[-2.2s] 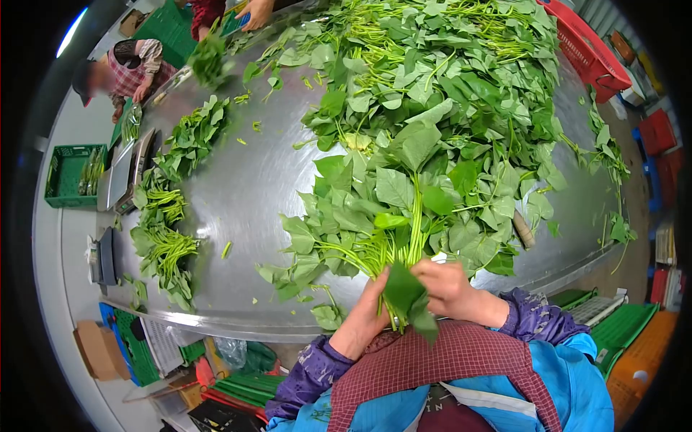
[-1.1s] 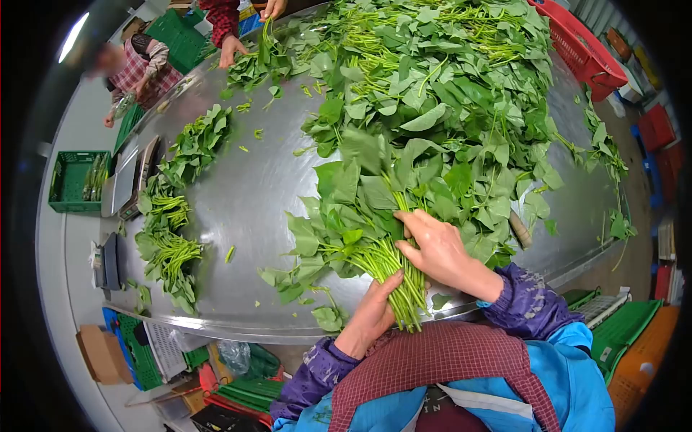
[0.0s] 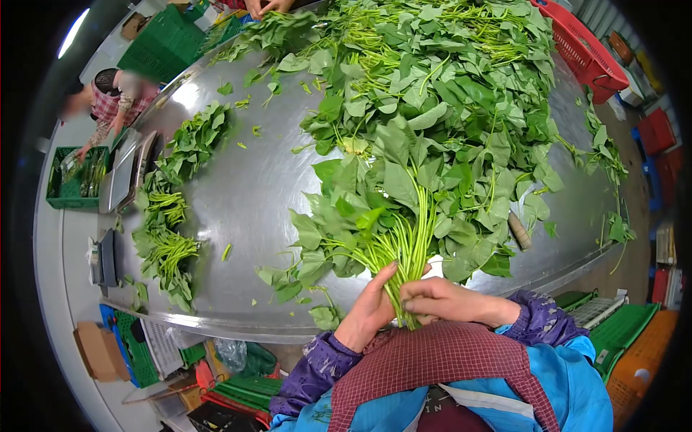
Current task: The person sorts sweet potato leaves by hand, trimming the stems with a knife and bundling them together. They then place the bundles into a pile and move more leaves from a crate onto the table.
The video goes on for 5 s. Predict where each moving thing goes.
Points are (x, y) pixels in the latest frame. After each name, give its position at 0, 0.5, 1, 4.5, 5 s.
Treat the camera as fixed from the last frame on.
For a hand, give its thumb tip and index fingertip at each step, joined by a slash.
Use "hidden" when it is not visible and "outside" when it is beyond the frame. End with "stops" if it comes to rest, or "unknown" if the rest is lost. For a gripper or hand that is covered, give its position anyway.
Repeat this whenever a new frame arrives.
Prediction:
bunch of sweet potato leaves: (384, 238) (286, 205) (320, 244) hidden hidden
left hand: (397, 266)/(417, 261) (355, 242)/(346, 224) (303, 253)/(293, 240) unknown
right hand: (408, 301)/(408, 308) (411, 351)/(423, 351) (403, 316)/(411, 317) unknown

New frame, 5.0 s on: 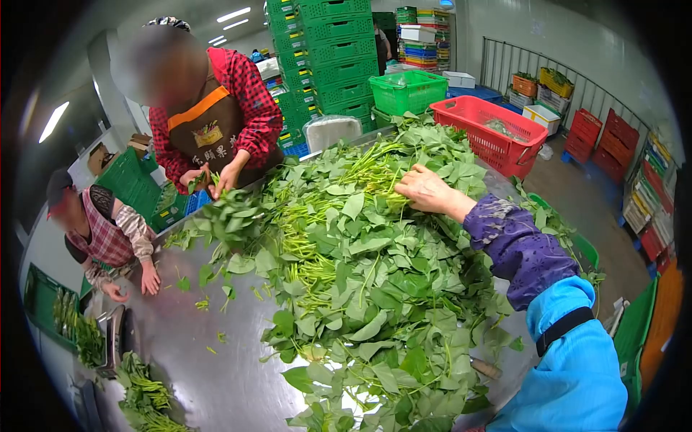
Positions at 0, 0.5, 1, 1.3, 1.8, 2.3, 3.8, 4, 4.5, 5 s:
bunch of sweet potato leaves: hidden (497, 205) (400, 408) (372, 396) (346, 375) (356, 395) outside outside outside outside
wooden-handled knife: (481, 366) (481, 366) (481, 366) (481, 366) (481, 366) (481, 366) (479, 365) (512, 350) (423, 419) outside

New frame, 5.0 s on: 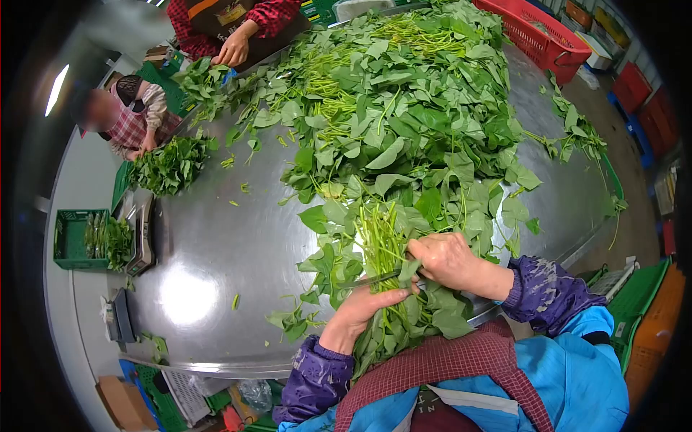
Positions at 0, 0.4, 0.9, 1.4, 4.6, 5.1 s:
bunch of sweet potato leaves: (395, 292) (380, 304) (340, 344) (348, 312) hidden hidden
wooden-handled knife: (395, 274) (440, 238) (498, 217) (537, 200) (528, 216) (528, 216)
heap of loose leaves and stem trimmings: hidden (436, 218) (414, 244) (535, 181) (564, 170) (564, 170)
left hand: (407, 296)/(411, 276) (392, 292)/(389, 276) (304, 377)/(314, 348) (325, 296)/(325, 272) unknown
right hand: (416, 263)/(423, 253) (453, 247)/(453, 234) (360, 321)/(354, 316) (536, 205)/(534, 201) unknown

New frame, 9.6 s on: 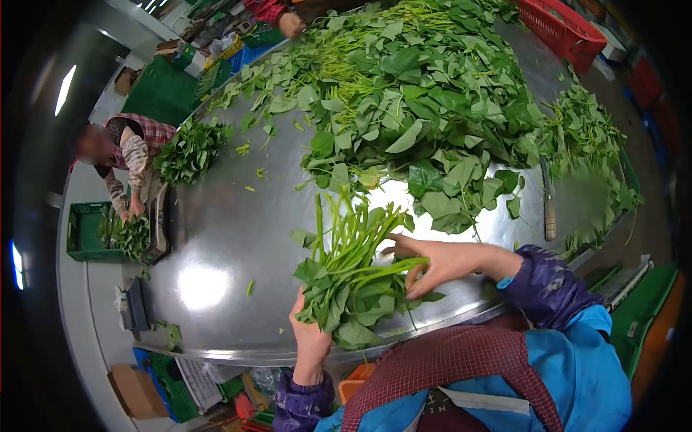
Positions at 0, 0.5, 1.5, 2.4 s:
bunch of sweet potato leaves: (355, 275) (346, 274) (458, 180) (351, 213)
left hand: (337, 303)/(327, 283) (326, 298)/(317, 280) (361, 314)/(342, 273) (360, 263)/(387, 235)
right hand: (410, 281)/(386, 234) (436, 236)/(424, 180) (482, 79)/(491, 83) (403, 305)/(396, 300)

